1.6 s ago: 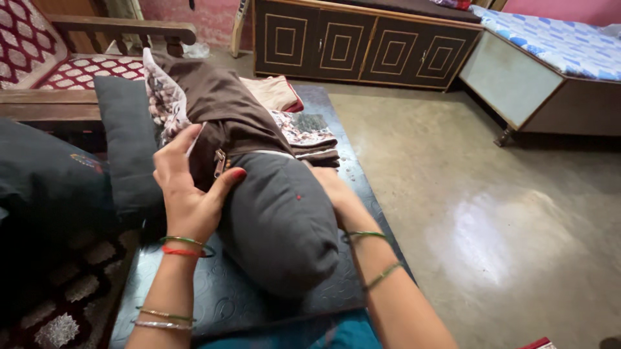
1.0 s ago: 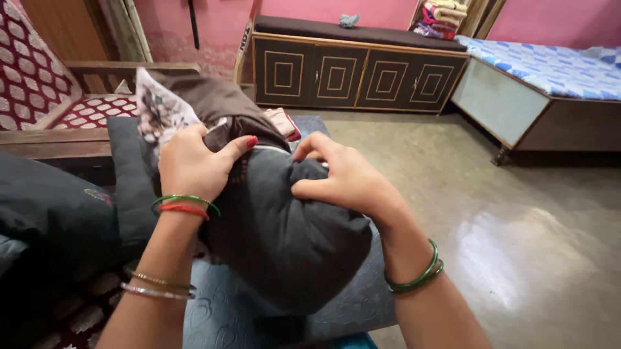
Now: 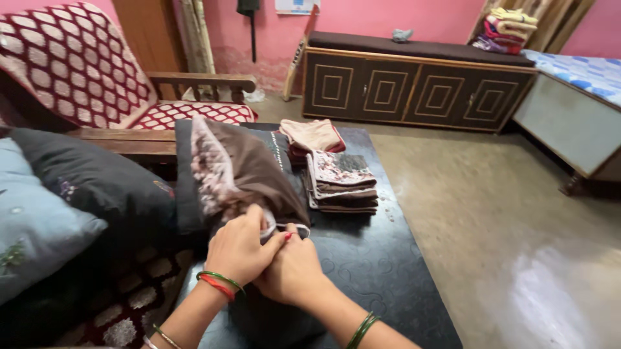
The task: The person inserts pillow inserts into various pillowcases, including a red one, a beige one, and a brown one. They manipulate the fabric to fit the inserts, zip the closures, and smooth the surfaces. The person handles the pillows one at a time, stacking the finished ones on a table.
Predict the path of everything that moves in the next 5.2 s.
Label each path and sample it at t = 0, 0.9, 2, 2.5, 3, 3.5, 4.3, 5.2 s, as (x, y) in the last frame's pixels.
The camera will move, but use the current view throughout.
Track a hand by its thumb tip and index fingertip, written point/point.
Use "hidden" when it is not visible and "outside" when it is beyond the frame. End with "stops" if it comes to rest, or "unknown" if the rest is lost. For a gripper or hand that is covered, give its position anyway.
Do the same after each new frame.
dark grey pillow insert: (267, 310) (216, 295) (272, 261) (276, 272) (319, 264) (329, 258) (291, 254) (259, 229)
brown pillowcase with floral-bordered grey front: (247, 179) (197, 212) (236, 196) (231, 194) (221, 198) (223, 209) (244, 179) (250, 154)
left hand: (288, 237)/(261, 228) (180, 264)/(106, 241) (266, 267)/(235, 214) (280, 235)/(273, 209) (305, 183)/(299, 178) (314, 196)/(311, 196) (261, 218)/(265, 198) (209, 226)/(201, 216)
right hand: (254, 272)/(256, 250) (271, 278)/(271, 268) (267, 281)/(296, 239) (260, 283)/(276, 251) (262, 292)/(258, 257) (280, 292)/(269, 258) (294, 259)/(306, 242) (260, 199)/(287, 193)

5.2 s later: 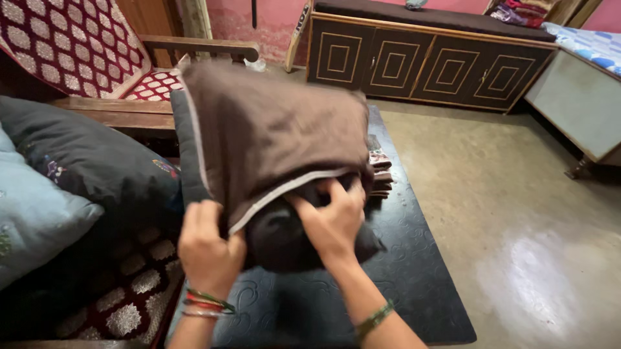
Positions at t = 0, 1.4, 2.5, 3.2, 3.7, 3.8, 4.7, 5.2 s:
dark grey pillow insert: (286, 228) (268, 185) (262, 136) (238, 186) (273, 196) (269, 192) (254, 208) (274, 185)
brown pillowcase with floral-bordered grey front: (277, 141) (217, 127) (198, 117) (222, 137) (223, 137) (217, 138) (213, 148) (217, 136)
left hand: (229, 223)/(220, 212) (210, 194)/(204, 181) (244, 164)/(254, 118) (283, 195)/(297, 166) (262, 215)/(257, 175) (249, 215)/(242, 176) (167, 237)/(160, 225) (198, 219)/(184, 188)
right hand: (288, 194)/(317, 188) (305, 178)/(321, 173) (272, 188)/(271, 180) (310, 211)/(307, 204) (288, 198)/(292, 175) (286, 196)/(300, 164) (178, 252)/(186, 236) (205, 209)/(211, 206)

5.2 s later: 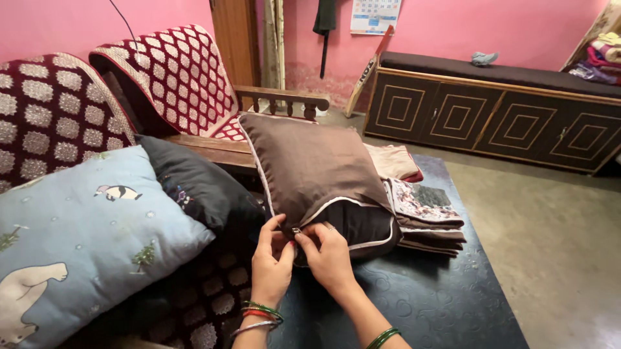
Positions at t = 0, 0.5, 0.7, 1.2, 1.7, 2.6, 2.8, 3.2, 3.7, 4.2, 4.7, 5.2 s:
dark grey pillow insert: (359, 221) (372, 217) (370, 220) (371, 220) (374, 222) (372, 225) (378, 224) (375, 224) hidden hidden hidden hidden
brown pillowcase with floral-bordered grey front: (315, 174) (325, 169) (328, 169) (330, 174) (326, 175) (313, 180) (313, 176) (313, 175) (310, 176) (311, 177) (313, 178) (321, 180)
left hand: (292, 243)/(284, 215) (310, 228)/(307, 210) (307, 222)/(306, 211) (300, 223)/(297, 219) (286, 233)/(284, 221) (279, 230)/(273, 230) (289, 237)/(283, 225) (318, 223)/(320, 222) (312, 223)/(309, 222) (312, 223)/(308, 222) (311, 230)/(308, 226) (316, 230)/(308, 206)
right hand: (300, 235)/(304, 233) (316, 219)/(319, 220) (311, 215)/(316, 215) (310, 215)/(316, 220) (319, 213)/(325, 218) (334, 218)/(339, 222) (336, 218)/(342, 222) (331, 218)/(337, 222) (352, 217)/(359, 222) (374, 220)/(380, 223) (392, 226)/(391, 227) (405, 199)/(401, 193)

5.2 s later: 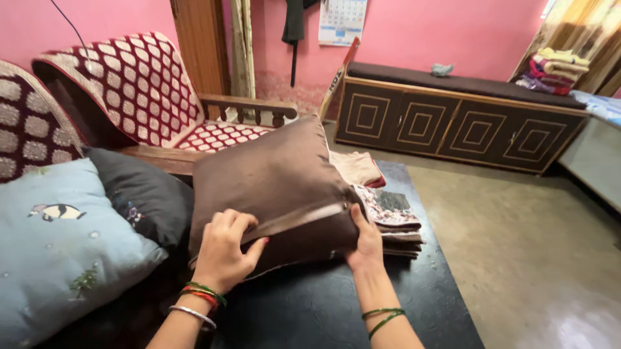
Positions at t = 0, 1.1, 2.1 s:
brown pillowcase with floral-bordered grey front: (272, 194) (194, 208) (335, 298)
left hand: (265, 244)/(255, 220) (107, 219)/(118, 199) (269, 316)/(256, 293)
right hand: (355, 208)/(352, 202) (343, 224)/(309, 231) (402, 258)/(392, 262)

